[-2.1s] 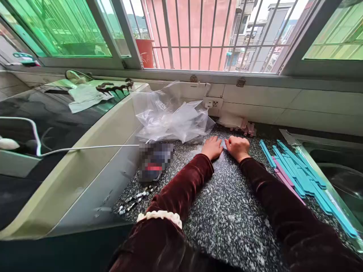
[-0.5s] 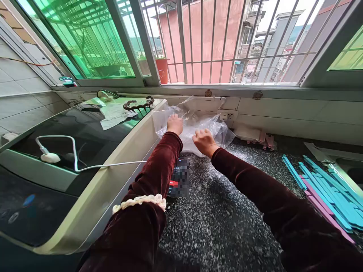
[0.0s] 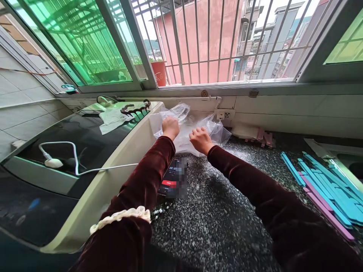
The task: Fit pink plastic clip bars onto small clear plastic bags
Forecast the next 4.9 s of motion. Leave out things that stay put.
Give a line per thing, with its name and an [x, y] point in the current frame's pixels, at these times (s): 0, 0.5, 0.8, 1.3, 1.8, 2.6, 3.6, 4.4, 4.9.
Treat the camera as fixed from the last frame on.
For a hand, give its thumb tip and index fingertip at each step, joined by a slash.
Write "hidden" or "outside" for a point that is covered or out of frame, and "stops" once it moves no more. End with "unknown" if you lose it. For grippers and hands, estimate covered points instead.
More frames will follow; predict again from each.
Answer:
small clear plastic bag: [178, 115] [204, 151] [230, 184] [255, 201] [258, 203] [267, 245] [246, 229] [253, 234] [255, 238]
left hand: [177, 124]/[176, 123] [208, 180]/[207, 182] [241, 220]/[240, 219] [231, 181]/[228, 170] [238, 199]/[229, 206] [252, 210]/[251, 196] outside/[276, 257] outside outside
right hand: [192, 137]/[192, 138] [216, 168]/[217, 170] [253, 187]/[248, 193] [273, 192]/[274, 194] [290, 184]/[286, 183] [265, 187]/[268, 190] [263, 180]/[259, 178] [296, 235]/[278, 229] [310, 256]/[292, 240]

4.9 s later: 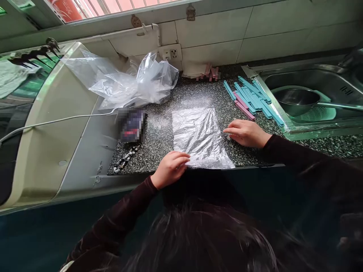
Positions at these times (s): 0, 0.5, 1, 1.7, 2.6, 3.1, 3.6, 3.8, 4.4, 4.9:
small clear plastic bag: [200, 138] [198, 126] [196, 118] [200, 121] [200, 121] [200, 122] [203, 137] [201, 140] [193, 129] [191, 127]
left hand: [186, 163]/[191, 162] [184, 123]/[183, 128] [163, 97]/[166, 101] [182, 128]/[177, 116] [193, 137]/[193, 131] [199, 133]/[201, 135] [187, 143]/[192, 145] [181, 146]/[186, 142] [179, 138]/[179, 144] [177, 137]/[175, 145]
right hand: [230, 135]/[223, 133] [220, 143]/[217, 140] [219, 132]/[221, 137] [220, 131]/[225, 136] [217, 135]/[220, 136] [215, 138]/[216, 137] [218, 130]/[212, 128] [214, 131]/[213, 135] [210, 126]/[216, 133] [207, 124]/[212, 127]

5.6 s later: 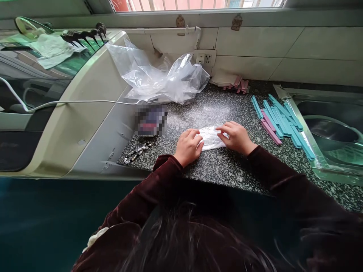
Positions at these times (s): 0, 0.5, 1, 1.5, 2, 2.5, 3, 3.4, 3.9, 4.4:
small clear plastic bag: [210, 138] [205, 139] [212, 133] [219, 130] [229, 133] [224, 137] [224, 138] [222, 139] [223, 135] [216, 134]
pink plastic clip bar: [271, 132] [271, 132] [271, 132] [271, 132] [271, 132] [271, 132] [271, 132] [271, 132] [271, 132] [261, 127]
left hand: [203, 144]/[200, 143] [191, 144]/[194, 140] [205, 127]/[204, 130] [231, 100]/[229, 104] [231, 111]/[224, 118] [227, 116]/[220, 121] [227, 113]/[223, 122] [228, 116]/[221, 123] [229, 122]/[224, 127] [220, 125]/[217, 128]
right hand: [218, 134]/[215, 132] [213, 145]/[215, 146] [225, 138]/[227, 139] [233, 138]/[234, 142] [243, 118]/[243, 122] [239, 120]/[239, 123] [238, 121]/[239, 127] [237, 121]/[238, 126] [242, 119]/[242, 124] [258, 119]/[259, 122]

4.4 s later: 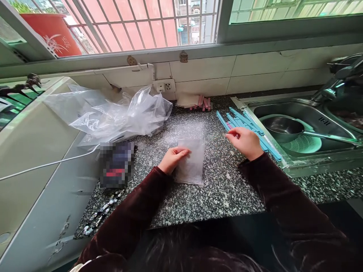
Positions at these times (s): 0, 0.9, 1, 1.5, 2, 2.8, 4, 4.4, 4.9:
small clear plastic bag: [190, 162] [186, 175] [186, 176] [185, 177] [186, 180] [186, 177] stops
pink plastic clip bar: [231, 142] [209, 139] [198, 142] [191, 153] [189, 154] stops
left hand: [191, 152]/[190, 153] [186, 154]/[187, 156] [186, 154]/[187, 155] [184, 152]/[186, 155] [188, 154]/[189, 158] [188, 159]/[189, 156] [180, 147]/[187, 156] [179, 147]/[186, 156] [178, 145]/[185, 155]
right hand: [225, 136]/[227, 137] [217, 145]/[220, 146] [207, 147]/[210, 148] [200, 155]/[203, 155] [199, 159]/[201, 157] [199, 158]/[199, 158] [199, 158]/[199, 157] stops

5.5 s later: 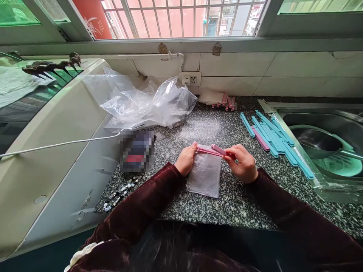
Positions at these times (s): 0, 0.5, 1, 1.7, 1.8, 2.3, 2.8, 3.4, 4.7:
small clear plastic bag: [204, 172] [204, 172] [203, 168] [199, 166] [199, 166] [200, 169] [204, 170] [206, 171] [202, 172]
pink plastic clip bar: [214, 152] [216, 153] [222, 152] [226, 151] [226, 151] [226, 155] [227, 151] [230, 151] [225, 156]
left hand: [199, 140]/[203, 152] [198, 140]/[202, 150] [196, 137]/[199, 148] [190, 134]/[192, 146] [190, 134]/[192, 146] [196, 136]/[195, 149] [208, 152]/[207, 150] [211, 156]/[209, 153] [208, 151]/[206, 153]
right hand: [224, 156]/[223, 153] [226, 155]/[224, 153] [230, 153]/[229, 154] [232, 154]/[232, 151] [232, 154]/[232, 151] [223, 158]/[225, 155] [226, 152]/[227, 151] [225, 152]/[227, 151] [221, 156]/[221, 156]

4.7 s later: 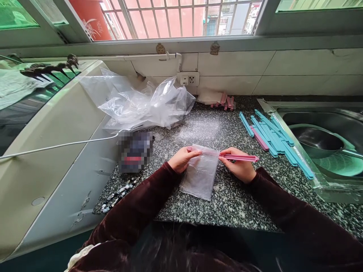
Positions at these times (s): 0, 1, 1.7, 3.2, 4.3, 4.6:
small clear plastic bag: [200, 172] [200, 173] [199, 174] [202, 183] [207, 182] [209, 182]
pink plastic clip bar: [223, 156] [223, 156] [220, 158] [205, 156] [210, 158] [210, 159]
left hand: [205, 152]/[204, 154] [203, 151]/[200, 152] [204, 152]/[199, 154] [209, 161]/[204, 159] stops
right hand: [219, 156]/[220, 156] [232, 156]/[233, 153] [225, 159]/[226, 157] [213, 161]/[208, 154] [214, 162]/[215, 162] [215, 162]/[215, 162]

